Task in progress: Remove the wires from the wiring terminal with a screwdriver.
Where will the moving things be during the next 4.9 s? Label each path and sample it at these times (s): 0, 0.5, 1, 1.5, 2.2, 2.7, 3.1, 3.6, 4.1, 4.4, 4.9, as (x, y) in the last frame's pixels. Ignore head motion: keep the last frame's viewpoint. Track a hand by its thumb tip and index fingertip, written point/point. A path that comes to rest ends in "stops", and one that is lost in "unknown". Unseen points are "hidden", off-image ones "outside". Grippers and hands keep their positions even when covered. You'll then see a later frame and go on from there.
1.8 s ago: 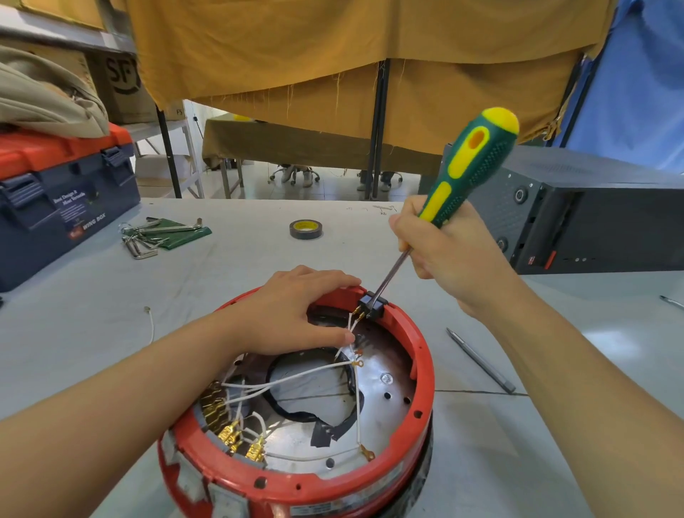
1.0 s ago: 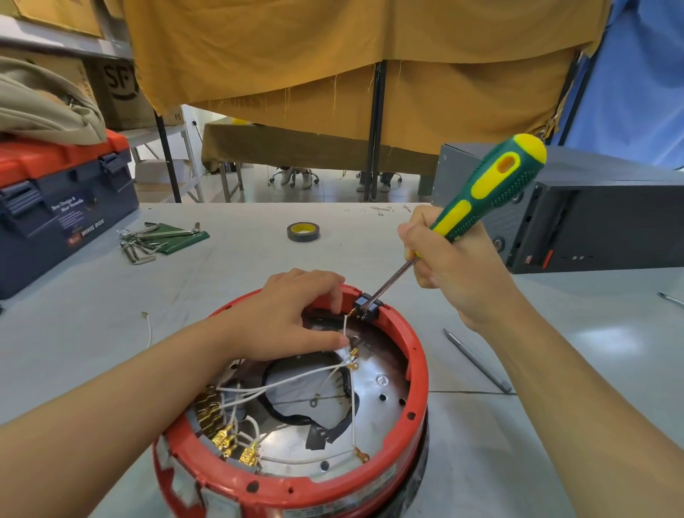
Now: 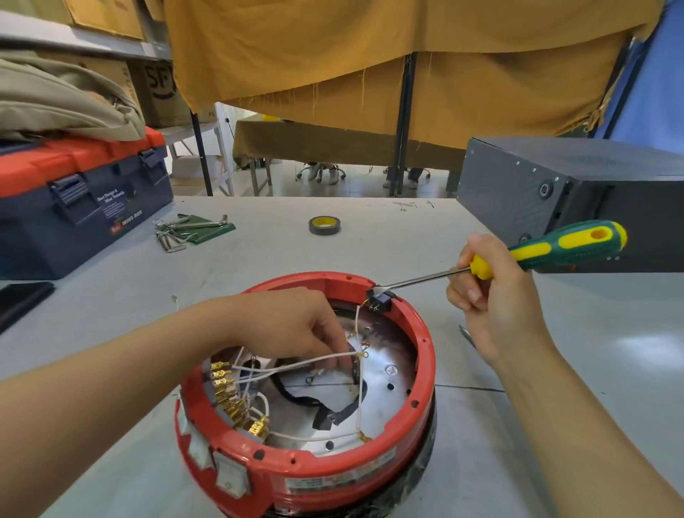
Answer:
green and yellow screwdriver: (509, 258) (465, 272) (461, 272) (471, 252) (511, 215) (459, 191) (451, 190) (398, 192) (406, 191) (404, 192) (421, 215)
short white wire with brass terminals: (324, 370) (230, 272) (174, 323) stops
left hand: (338, 356)/(354, 365) (236, 272)/(238, 265) (186, 318)/(196, 313) (266, 264)/(269, 258) (384, 339)/(374, 274) (377, 328)/(376, 276) stops
right hand: (466, 238)/(467, 268) (424, 254)/(420, 272) (425, 268)/(404, 265) (445, 239)/(438, 251) (480, 199)/(466, 240) (428, 186)/(441, 234) (415, 177)/(429, 229) (367, 184)/(382, 214) (376, 182)/(397, 217) (373, 184)/(386, 213) (393, 203)/(407, 249)

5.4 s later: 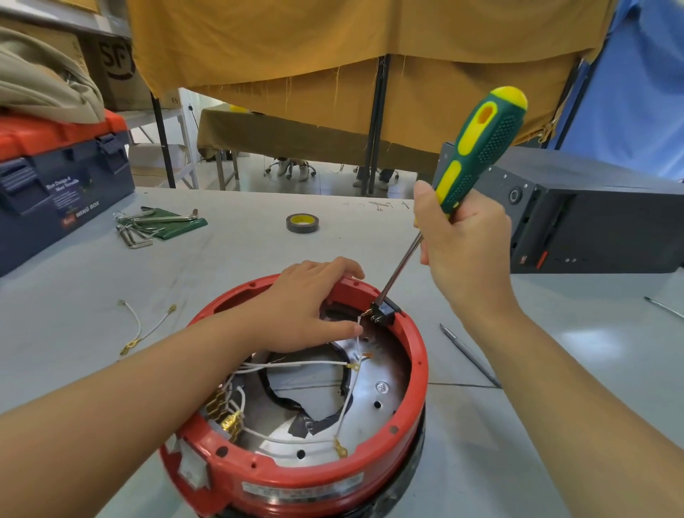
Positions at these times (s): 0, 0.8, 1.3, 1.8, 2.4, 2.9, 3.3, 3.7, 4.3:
green and yellow screwdriver: (449, 192) (416, 195) (422, 202) (478, 224) (453, 219) (429, 205) (439, 201) (390, 201) (459, 213)
left hand: (365, 322)/(364, 277) (365, 317)/(364, 324) (365, 320)/(363, 328) (362, 321)/(361, 328) (361, 319)/(358, 327) (362, 318)/(357, 326) (363, 318)/(355, 325) (364, 317)/(353, 325) (361, 326)/(355, 330)
right hand: (420, 178)/(424, 230) (383, 183)/(409, 225) (379, 199)/(416, 244) (425, 238)/(448, 255) (403, 233)/(423, 259) (390, 223)/(408, 243) (396, 220)/(412, 240) (360, 216)/(396, 237) (416, 223)/(435, 235)

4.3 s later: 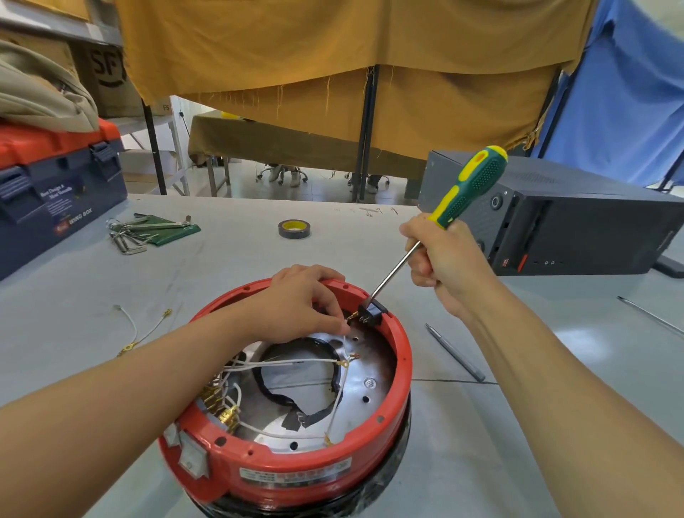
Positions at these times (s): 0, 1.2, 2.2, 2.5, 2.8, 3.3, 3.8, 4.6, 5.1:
green and yellow screwdriver: (440, 219) (437, 274) (408, 294) (424, 307) (425, 290) (398, 290) (459, 255) (441, 243) (442, 243)
round red cooker base: (285, 395) (288, 393) (301, 391) (309, 373) (314, 396) (321, 403) (298, 393) (305, 400) (305, 401)
white linked wire with brass connectors: (340, 389) (340, 362) (284, 393) stops
left hand: (350, 326)/(345, 331) (335, 292)/(331, 297) (281, 333)/(245, 298) (323, 313)/(296, 255) (331, 315)/(334, 260) (251, 294)/(271, 280) (289, 282)/(312, 274) (306, 288)/(315, 284) (305, 287)/(316, 286)
right hand: (401, 228)/(418, 240) (390, 256)/(394, 261) (371, 279)/(376, 290) (392, 284)/(398, 298) (386, 273)/(393, 285) (362, 289)/(366, 289) (426, 226)/(398, 250) (400, 232)/(405, 254) (402, 226)/(405, 250)

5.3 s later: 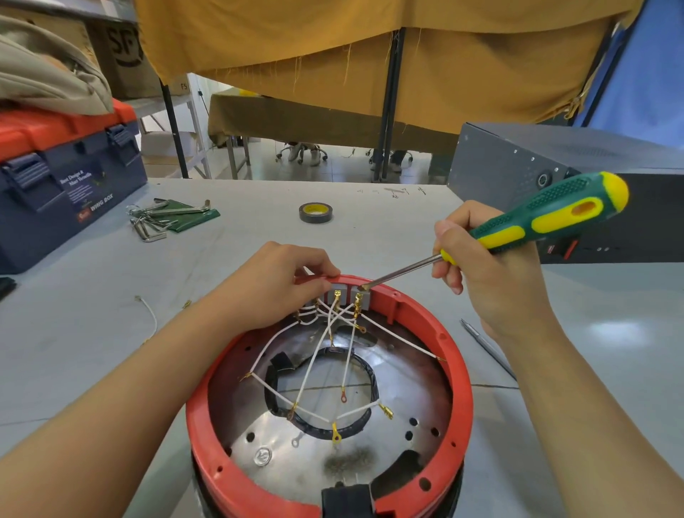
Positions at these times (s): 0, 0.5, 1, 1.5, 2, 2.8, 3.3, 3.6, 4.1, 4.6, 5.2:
green and yellow screwdriver: (489, 237) (490, 247) (489, 237) (500, 235) (497, 242) (497, 253) (500, 249) (496, 250) (492, 254) (502, 246) (497, 249)
right hand: (438, 220)/(442, 246) (433, 232)/(432, 254) (435, 229)/(447, 253) (453, 228)/(459, 246) (448, 228)/(451, 251) (460, 242)/(463, 261) (456, 236)/(458, 258) (452, 237)/(458, 259) (456, 245)/(455, 263) (462, 235)/(465, 257) (448, 232)/(452, 262)

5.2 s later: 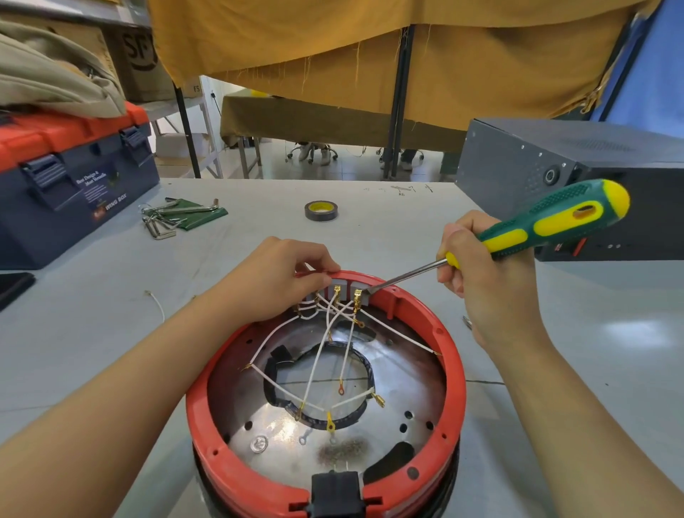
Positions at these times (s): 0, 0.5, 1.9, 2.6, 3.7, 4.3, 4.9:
green and yellow screwdriver: (492, 244) (495, 241) (494, 246) (502, 248) (456, 259) (458, 262) (461, 263)
long white wire with ring terminal: (316, 360) (316, 360) (316, 360) (255, 372) (175, 342) (136, 396) (73, 456)
left hand: (330, 274)/(340, 273) (331, 275)/(340, 274) (331, 262)/(334, 259) (312, 324)/(321, 311) (201, 307)/(210, 298) (169, 363)/(169, 352) (241, 298)/(217, 305)
right hand: (443, 226)/(447, 257) (450, 223)/(452, 255) (459, 221)/(453, 252) (477, 206)/(460, 252) (438, 224)/(402, 252) (433, 226)/(406, 256) (440, 222)/(408, 257)

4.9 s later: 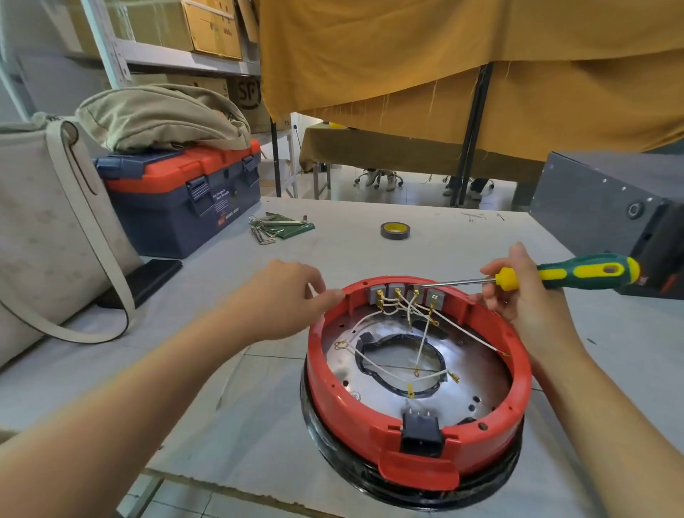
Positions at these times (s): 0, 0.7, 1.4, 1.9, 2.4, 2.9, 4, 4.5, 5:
green and yellow screwdriver: (532, 278) (579, 296) (603, 237) (590, 221) (581, 241) (554, 259) (602, 244) (609, 253) (608, 252)
round red cooker base: (417, 385) (410, 382) (394, 376) stops
left hand: (345, 288)/(322, 294) (440, 323)/(392, 280) (460, 313)/(459, 285) (463, 314)/(460, 285) (453, 300)/(459, 285) (448, 292)/(458, 283) stops
right hand: (514, 242)/(483, 270) (566, 256)/(517, 280) (558, 206)/(544, 259) (548, 198)/(531, 253) (528, 223)/(534, 279) (521, 237)/(511, 283) (561, 224)/(542, 268) (571, 247)/(560, 271) (572, 242)/(556, 274)

